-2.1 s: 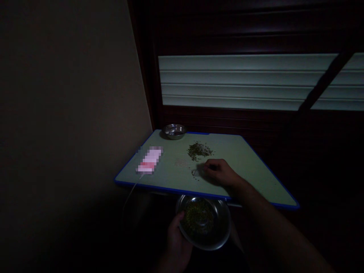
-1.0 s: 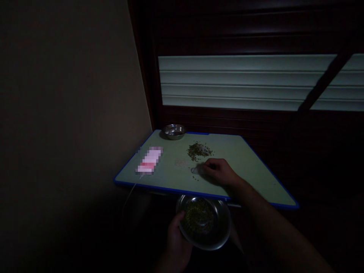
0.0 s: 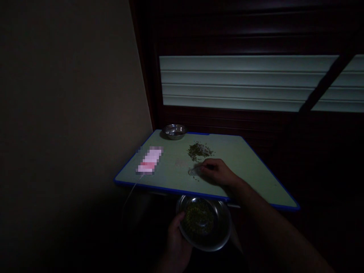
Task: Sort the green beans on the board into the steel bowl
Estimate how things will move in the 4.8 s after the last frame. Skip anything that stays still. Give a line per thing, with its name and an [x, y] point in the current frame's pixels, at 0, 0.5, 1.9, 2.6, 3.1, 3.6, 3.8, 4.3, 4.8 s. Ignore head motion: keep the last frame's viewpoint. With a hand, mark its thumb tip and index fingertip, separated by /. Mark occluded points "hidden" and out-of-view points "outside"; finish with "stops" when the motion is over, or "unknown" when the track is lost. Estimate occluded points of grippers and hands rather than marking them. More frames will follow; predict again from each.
clear plastic spoon: [193, 171] [197, 168] [195, 173] [193, 173] [195, 178] [195, 181] [193, 186] [191, 171] [197, 164]
right hand: [199, 169]/[202, 172] [203, 167]/[205, 170] [202, 171]/[202, 172] [200, 171]/[200, 172] [200, 176]/[203, 178] [204, 186]/[204, 182] [203, 191]/[202, 190] [198, 174]/[201, 174] [203, 167]/[203, 169]

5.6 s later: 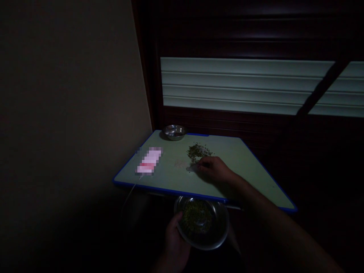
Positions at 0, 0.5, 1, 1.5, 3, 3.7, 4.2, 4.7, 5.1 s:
clear plastic spoon: [191, 167] [192, 168] [192, 168] [190, 171] [198, 167] [191, 181] [193, 184] [207, 162] [213, 162]
right hand: [199, 168]/[197, 169] [200, 168]/[199, 170] [200, 169]/[199, 170] [198, 172]/[199, 173] [203, 170]/[205, 171] [199, 181]/[200, 181] [202, 187]/[203, 186] [214, 164]/[216, 165] [220, 163]/[221, 166]

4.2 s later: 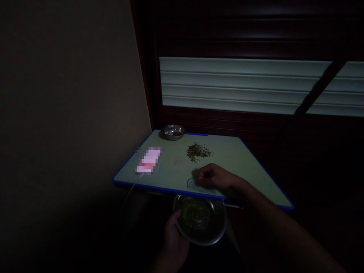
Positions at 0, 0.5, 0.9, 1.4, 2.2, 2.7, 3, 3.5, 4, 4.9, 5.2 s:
clear plastic spoon: [192, 183] [206, 161] [212, 161] [213, 162] [199, 163] [192, 162] [187, 160] [185, 158] [188, 160] [175, 165] [204, 150]
right hand: [201, 186]/[202, 185] [213, 163]/[215, 164] [219, 162]/[220, 165] [220, 165]/[220, 166] [204, 168]/[207, 171] [195, 167]/[196, 172] [191, 167]/[191, 171] [188, 162]/[189, 166] [195, 163]/[195, 163] [184, 163]/[184, 164] [209, 151]/[210, 152]

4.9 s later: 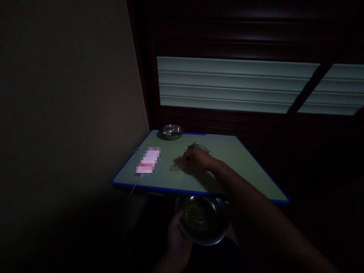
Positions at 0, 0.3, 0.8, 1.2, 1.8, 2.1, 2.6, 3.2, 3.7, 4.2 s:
clear plastic spoon: [176, 165] [204, 149] [203, 154] [201, 156] [203, 154] [205, 162] [200, 161] [201, 156] [200, 159] [200, 161]
right hand: [186, 163]/[185, 164] [209, 150]/[210, 151] [207, 156]/[203, 155] [205, 159]/[202, 157] [208, 157]/[206, 157] [210, 162]/[212, 163] [207, 162]/[209, 164] [205, 158]/[205, 160] [204, 160]/[205, 162] [204, 161]/[205, 163]

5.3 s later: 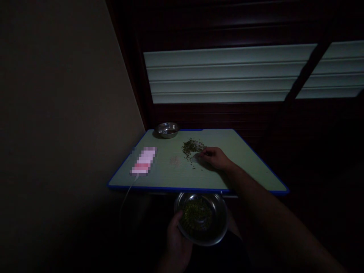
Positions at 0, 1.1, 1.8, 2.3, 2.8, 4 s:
clear plastic spoon: [197, 156] [193, 161] [191, 177] [191, 181] [196, 151] hidden
right hand: [200, 156]/[201, 158] [198, 160]/[199, 161] [199, 179]/[201, 178] [200, 185]/[202, 184] [200, 157]/[203, 158] [193, 150]/[190, 151]

